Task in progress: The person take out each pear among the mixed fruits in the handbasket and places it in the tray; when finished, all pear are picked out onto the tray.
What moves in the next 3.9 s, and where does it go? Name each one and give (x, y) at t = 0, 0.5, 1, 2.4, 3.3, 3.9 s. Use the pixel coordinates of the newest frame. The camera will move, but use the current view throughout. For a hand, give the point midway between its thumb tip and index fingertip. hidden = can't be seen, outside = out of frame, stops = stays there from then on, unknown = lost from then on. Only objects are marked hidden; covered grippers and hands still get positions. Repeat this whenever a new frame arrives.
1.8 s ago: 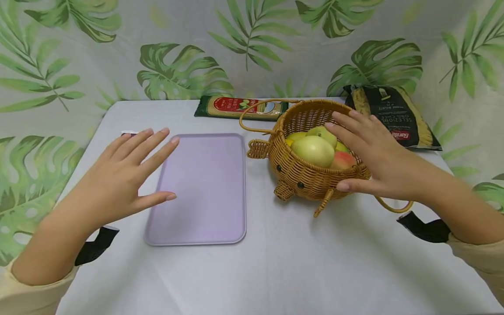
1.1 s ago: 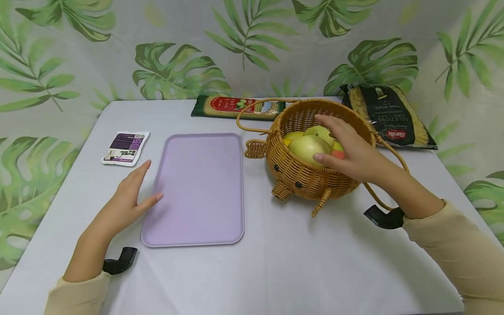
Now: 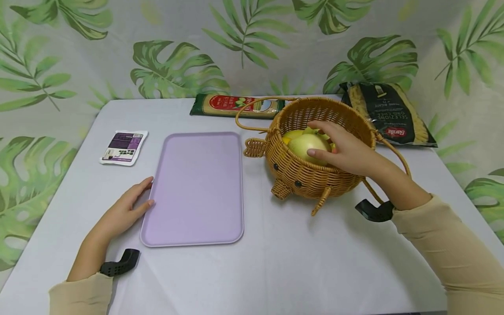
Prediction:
pale yellow pear with stem: (309, 149) (308, 148) (308, 148) (312, 141) (325, 137) (250, 170)
right hand: (310, 138) (309, 141) (308, 143) (315, 135) (332, 132) (253, 166)

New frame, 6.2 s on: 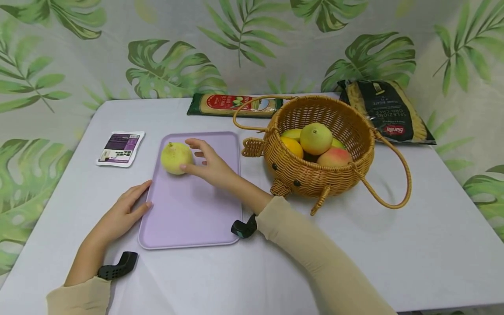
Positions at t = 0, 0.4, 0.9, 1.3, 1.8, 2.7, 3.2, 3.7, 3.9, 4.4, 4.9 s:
right hand: (188, 153) (222, 168) (319, 153) (349, 116) (337, 109) (323, 121) (317, 127) (315, 132) (315, 134) stops

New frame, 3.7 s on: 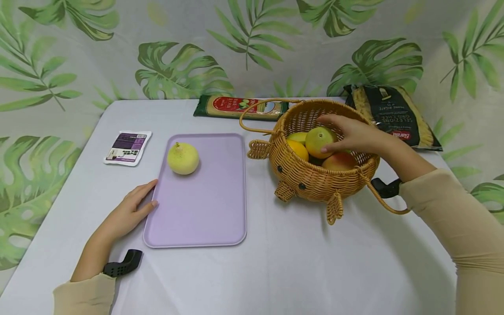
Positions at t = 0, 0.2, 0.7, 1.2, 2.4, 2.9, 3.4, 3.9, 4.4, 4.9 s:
yellow-green round pear: (320, 143) (320, 143) (320, 143) (319, 143) (325, 132) (345, 120) (300, 157) (232, 175) (221, 163) (216, 160)
right hand: (321, 135) (321, 138) (320, 139) (318, 139) (321, 129) (346, 115) (302, 154) (232, 169) (222, 155) (218, 153)

